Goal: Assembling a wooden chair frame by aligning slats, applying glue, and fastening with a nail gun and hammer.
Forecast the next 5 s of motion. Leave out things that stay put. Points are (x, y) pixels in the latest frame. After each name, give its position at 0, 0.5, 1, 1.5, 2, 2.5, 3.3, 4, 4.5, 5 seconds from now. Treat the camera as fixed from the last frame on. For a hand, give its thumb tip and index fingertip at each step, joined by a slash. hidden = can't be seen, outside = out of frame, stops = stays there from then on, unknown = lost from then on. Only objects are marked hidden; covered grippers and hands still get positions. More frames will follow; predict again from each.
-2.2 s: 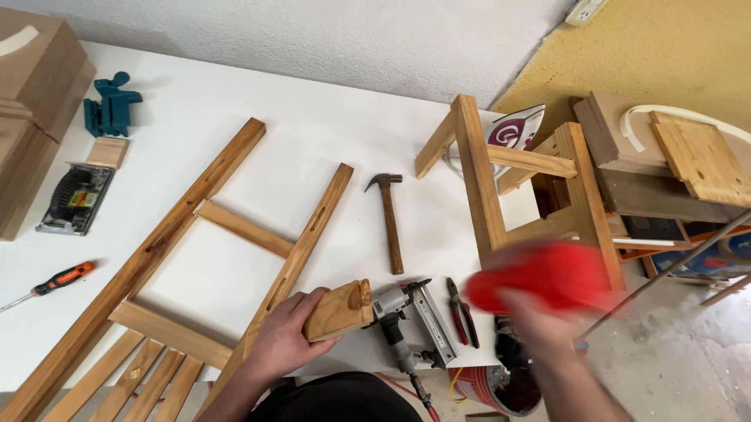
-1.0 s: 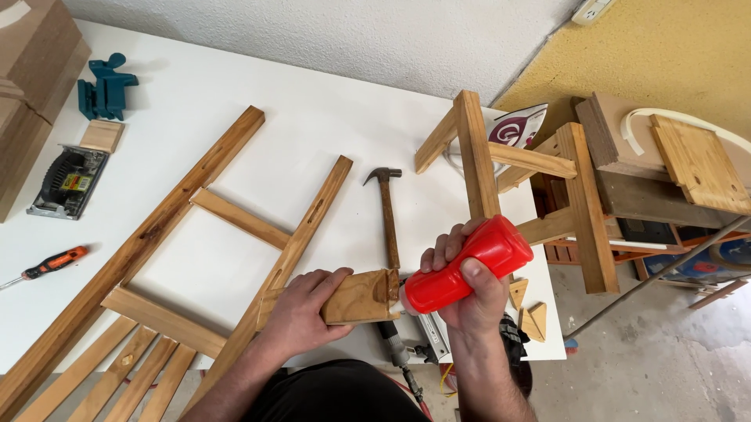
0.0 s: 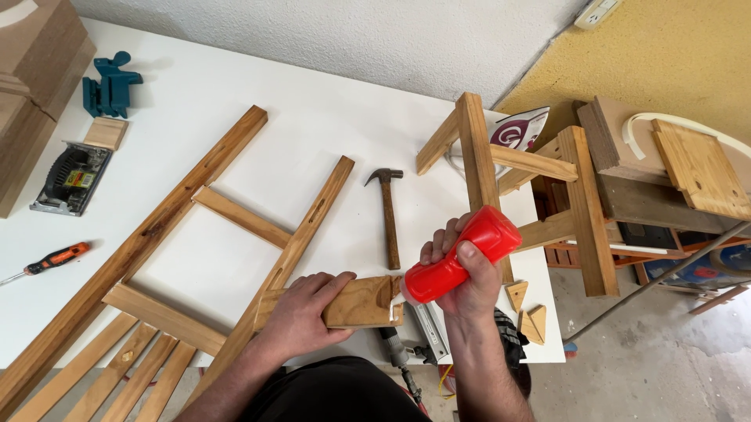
red glue bottle: (461, 256) (463, 246) (459, 248) (453, 264) (455, 249) (482, 257) (458, 216) (455, 220) (449, 219) (456, 229)
short wooden rail with tenons: (332, 304) (329, 313) (318, 308) (315, 307) (315, 314) (342, 296) (318, 319) (308, 319) stops
left hand: (352, 331)/(352, 278) (349, 337)/(353, 282) (344, 334)/(345, 278) (343, 330)/(341, 276) (345, 342)/(346, 283) (343, 327)/(341, 279) (338, 303)/(366, 314) (320, 301)/(359, 310) (322, 301)/(358, 312) (319, 336)/(331, 333)
right hand: (458, 249)/(457, 235) (457, 237)/(461, 225) (445, 243)/(456, 228) (440, 260)/(446, 245) (445, 242)/(454, 230) (486, 252)/(483, 224) (443, 210)/(454, 191) (440, 217)/(452, 198) (430, 216)/(442, 195) (462, 215)/(454, 197)

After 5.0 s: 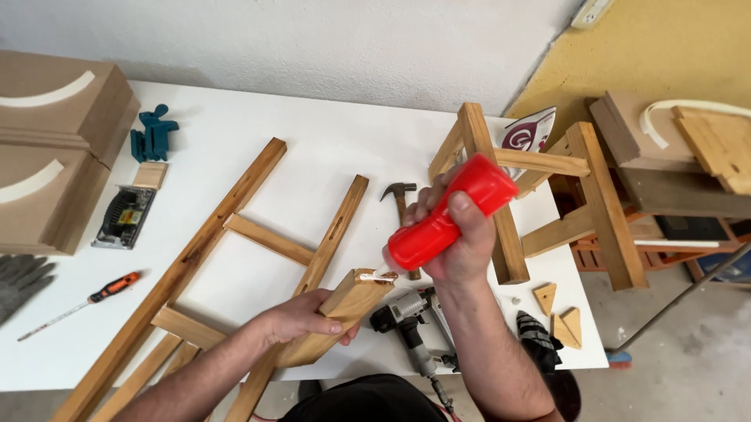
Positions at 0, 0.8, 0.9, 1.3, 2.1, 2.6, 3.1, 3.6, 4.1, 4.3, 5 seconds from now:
red glue bottle: (451, 215) (442, 224) (442, 224) (450, 226) (445, 227) (448, 228) (455, 233) (472, 291) (501, 250) (500, 260) (500, 260)
short wooden rail with tenons: (334, 316) (337, 326) (335, 326) (335, 323) (335, 325) (334, 323) (321, 310) (286, 327) (284, 289) (281, 287) (328, 208)
left hand: (341, 331)/(354, 331) (340, 339)/(352, 344) (339, 339)/(352, 343) (337, 337)/(350, 339) (336, 341)/(348, 341) (336, 336)/(348, 340) (326, 308)/(352, 298) (300, 317)/(305, 325) (308, 304)/(315, 257) (304, 308)/(309, 260) (360, 239)/(361, 229)
right hand: (452, 200)/(447, 187) (441, 211)/(439, 200) (442, 211)/(441, 200) (451, 210)/(450, 203) (447, 208)/(446, 204) (449, 208)/(449, 203) (463, 220)/(455, 207) (482, 279)/(476, 276) (488, 261)/(480, 263) (484, 276)/(474, 282) (310, 224)/(335, 208)

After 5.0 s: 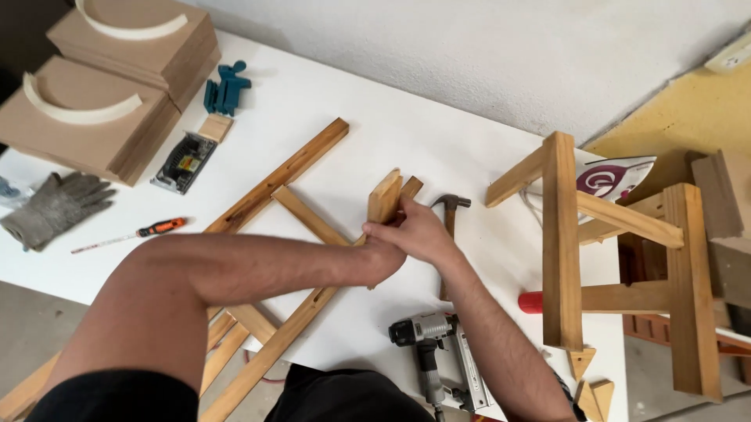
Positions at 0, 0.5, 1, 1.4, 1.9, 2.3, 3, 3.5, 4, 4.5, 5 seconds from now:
short wooden rail with tenons: (383, 211) (393, 185) (368, 188) (373, 189) (368, 191) (366, 197) (377, 199) (391, 200) (385, 207) (372, 206) (371, 206)
claw hammer with wooden handle: (449, 229) (449, 229) (449, 229) (449, 229) (449, 229) (449, 229) (464, 220) (445, 199) (438, 200) (444, 172) (439, 193)
left hand: (404, 248)/(408, 238) (385, 223)/(376, 208) (380, 219)/(371, 221) (384, 217)/(376, 224) (379, 221)/(370, 226) (377, 224)/(372, 222) (385, 219)/(373, 227) (386, 219)/(380, 221) (387, 221)/(375, 219) (390, 224)/(367, 231) (386, 226)/(363, 233)
right hand: (364, 228)/(391, 214) (377, 190)/(403, 174) (451, 276)/(448, 279) (456, 317)/(450, 313) (457, 304)/(452, 303) (450, 298)/(449, 298) (455, 232)/(453, 245) (451, 233)/(462, 239) (450, 225)/(461, 234) (466, 210)/(471, 221) (461, 221)/(462, 233)

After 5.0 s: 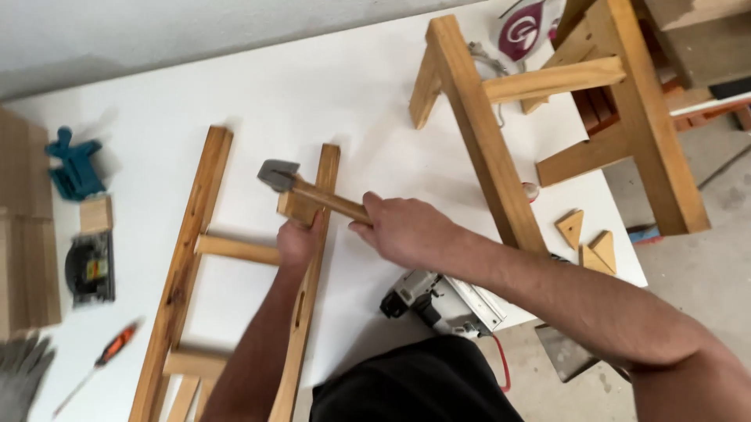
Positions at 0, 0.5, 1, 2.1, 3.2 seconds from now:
short wooden rail with tenons: (299, 209) (302, 212) (295, 208) (293, 197) (323, 198)
claw hammer with wooden handle: (325, 199) (328, 212) (453, 312) (423, 266) (327, 191)
left hand: (325, 221)/(308, 237) (323, 220)/(311, 235) (283, 273)/(255, 259) (309, 191)/(301, 191) (315, 199)/(302, 178)
right hand: (358, 225)/(371, 229) (354, 235)/(372, 235) (460, 337)/(460, 327) (423, 285)/(430, 279) (326, 209)/(355, 215)

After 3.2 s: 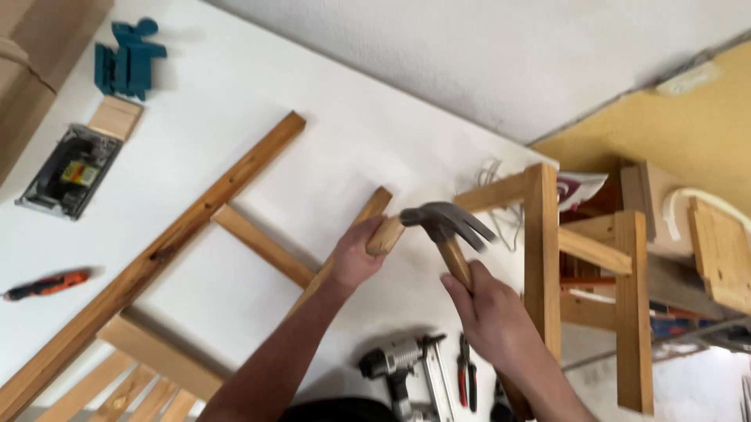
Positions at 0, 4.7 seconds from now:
short wooden rail with tenons: (381, 238) (370, 220)
slatted wooden chair back frame: (164, 358) (170, 320)
claw hammer with wooden handle: (455, 260) (431, 315)
right hand: (449, 276)/(467, 293) (285, 314)/(274, 306)

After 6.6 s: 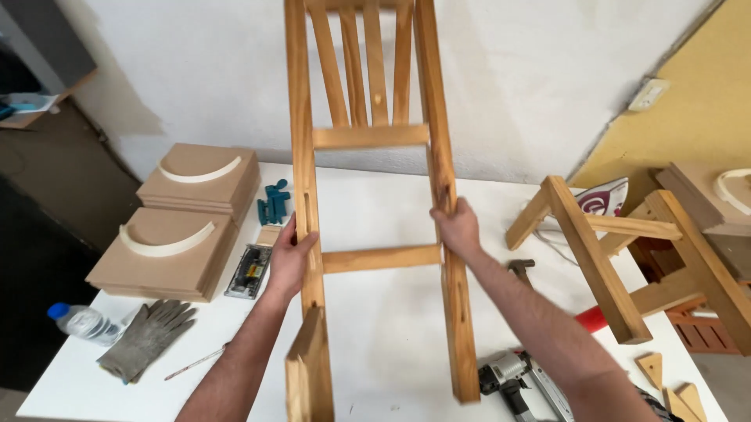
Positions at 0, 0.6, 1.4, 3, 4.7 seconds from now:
short wooden rail with tenons: (309, 366) (309, 343) (308, 330) (311, 313) (311, 313)
slatted wooden chair back frame: (370, 137) (383, 234) (377, 234) (392, 233) (380, 229)
wooden chair front leg assembly: (629, 226) (629, 226) (629, 226) (629, 226) (644, 202)
left hand: (319, 231)/(295, 209) (339, 286)/(329, 274) (330, 275)/(325, 274) outside/(424, 415) (436, 394)/(422, 373)
right hand: (431, 212)/(447, 212) (426, 285)/(433, 289) (412, 274)/(430, 283) (529, 421)/(536, 408) (650, 195)/(639, 206)

